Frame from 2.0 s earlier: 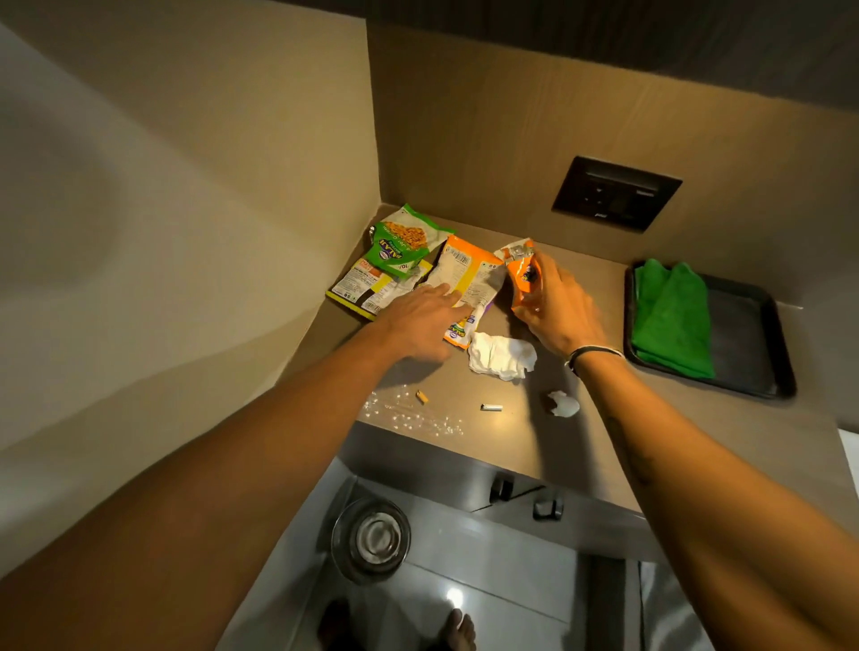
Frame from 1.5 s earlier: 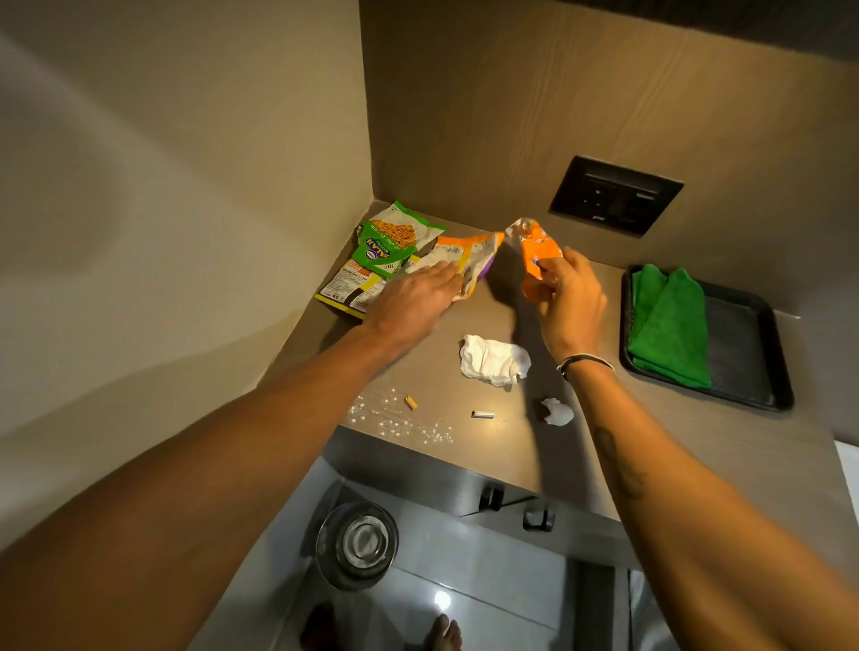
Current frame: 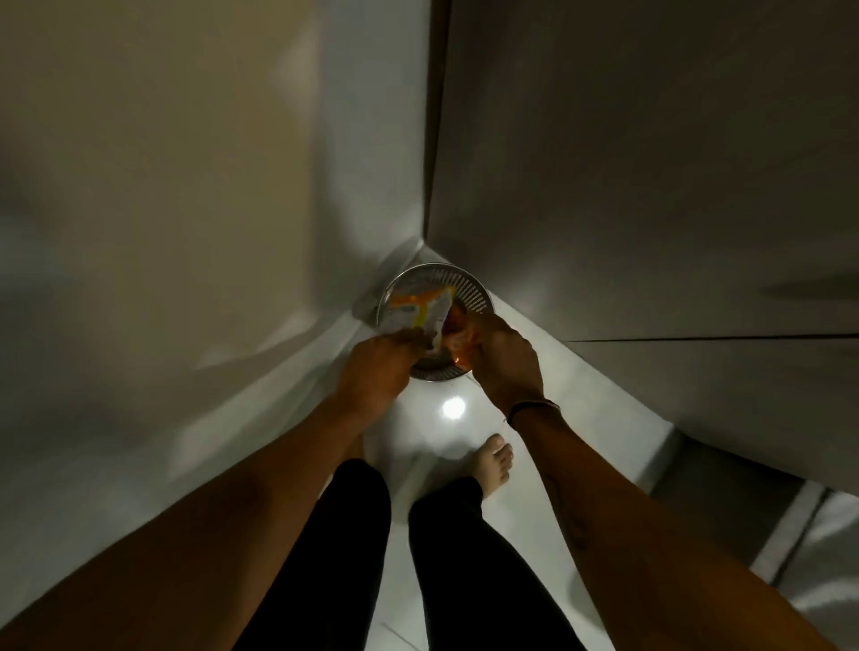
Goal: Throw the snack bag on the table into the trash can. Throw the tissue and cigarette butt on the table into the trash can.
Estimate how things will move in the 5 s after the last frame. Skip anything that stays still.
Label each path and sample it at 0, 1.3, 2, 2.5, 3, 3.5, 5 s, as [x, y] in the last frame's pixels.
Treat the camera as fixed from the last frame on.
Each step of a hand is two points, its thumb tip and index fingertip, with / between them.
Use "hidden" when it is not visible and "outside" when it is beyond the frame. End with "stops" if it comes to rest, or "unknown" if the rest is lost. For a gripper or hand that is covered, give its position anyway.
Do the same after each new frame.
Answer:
small orange snack bag: [459, 338] hidden hidden hidden hidden hidden [439, 349]
green snack bag: hidden hidden hidden hidden [454, 336] [452, 302] hidden
white and yellow snack bag: hidden hidden hidden hidden [405, 287] [427, 320] hidden

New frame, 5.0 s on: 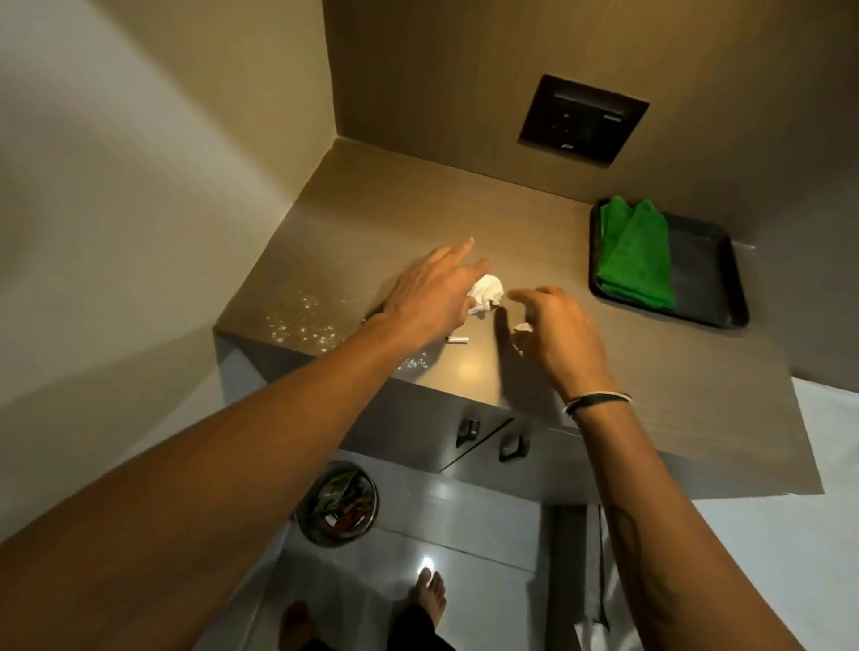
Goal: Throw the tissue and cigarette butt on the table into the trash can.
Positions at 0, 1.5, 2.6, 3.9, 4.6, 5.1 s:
large crumpled white tissue: [485, 291] [321, 503] [311, 501] stops
small white tissue wad: [521, 333] [333, 504] hidden hidden hidden hidden
left hand: [469, 304]/[487, 262] [318, 518]/[316, 495] [373, 341]/[388, 312] [282, 419]/[286, 411] [303, 512]/[306, 500] [324, 494]/[319, 461]
right hand: [521, 337]/[510, 307] [334, 508]/[337, 489] [448, 361]/[441, 317] [347, 427]/[334, 412] [350, 486]/[348, 480] [359, 468]/[361, 438]

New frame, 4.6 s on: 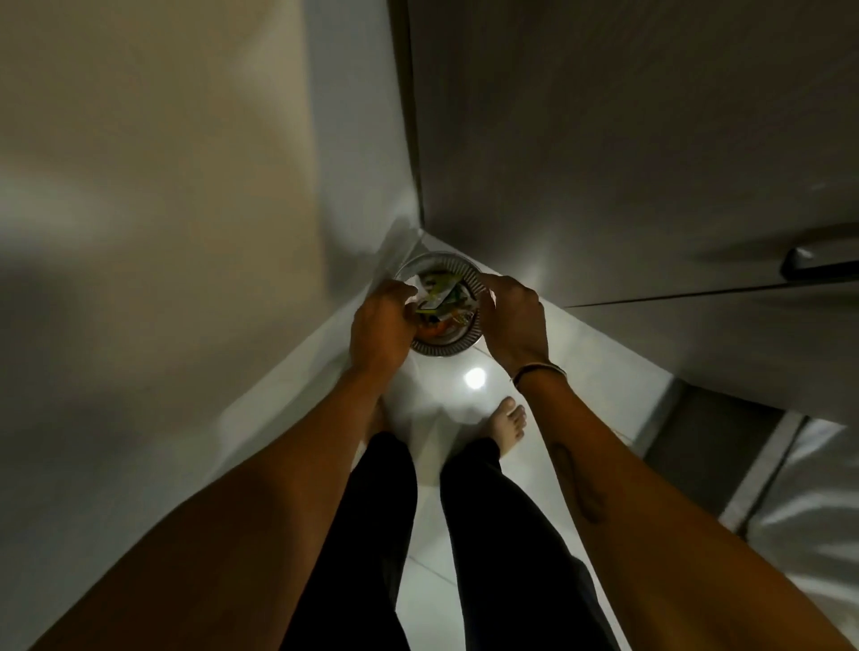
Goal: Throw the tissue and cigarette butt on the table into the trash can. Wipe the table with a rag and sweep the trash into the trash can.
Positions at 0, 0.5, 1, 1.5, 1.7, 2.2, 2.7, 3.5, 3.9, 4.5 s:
green rag: hidden hidden hidden hidden hidden hidden [625, 293] [473, 294] [491, 318] [809, 134]
round metal trash can: [442, 303] [442, 303] [442, 303] [442, 303] [442, 303] [442, 303] [442, 303] [441, 304] [446, 323] [464, 253]
left hand: [408, 306]/[412, 291] [535, 291]/[527, 206] unknown
right hand: [484, 291]/[479, 282] [668, 249]/[694, 160] unknown

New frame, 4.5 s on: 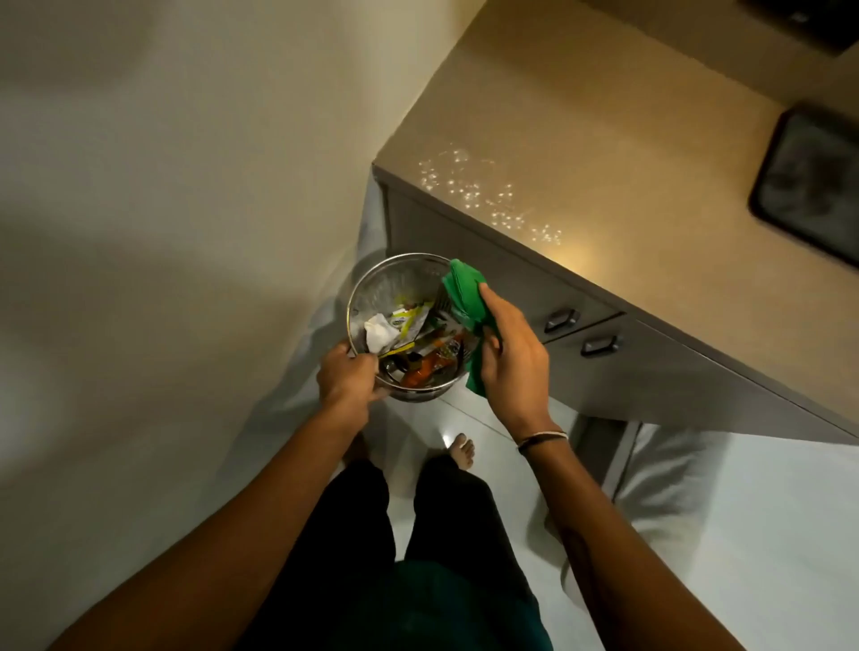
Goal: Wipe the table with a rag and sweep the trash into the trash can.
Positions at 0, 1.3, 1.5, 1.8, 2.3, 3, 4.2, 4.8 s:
green rag: [468, 302] [541, 168] [495, 174] [442, 208] [525, 147] [424, 132] [405, 336] [406, 380]
round metal trash can: [413, 325] [410, 293] [411, 293] [407, 295] [410, 289] [399, 285] [405, 338] [407, 381]
left hand: [371, 365]/[374, 347] [359, 316]/[358, 305] [362, 312]/[358, 306] [370, 311]/[365, 307] [363, 310]/[356, 304] [338, 318]/[346, 300] [348, 377]/[354, 362] [379, 406]/[379, 392]
right hand: [490, 342]/[487, 288] [512, 216]/[546, 171] [484, 231]/[487, 181] [463, 255]/[445, 209] [540, 167]/[546, 127] [436, 186]/[423, 138] [435, 360]/[412, 321] [426, 401]/[415, 372]

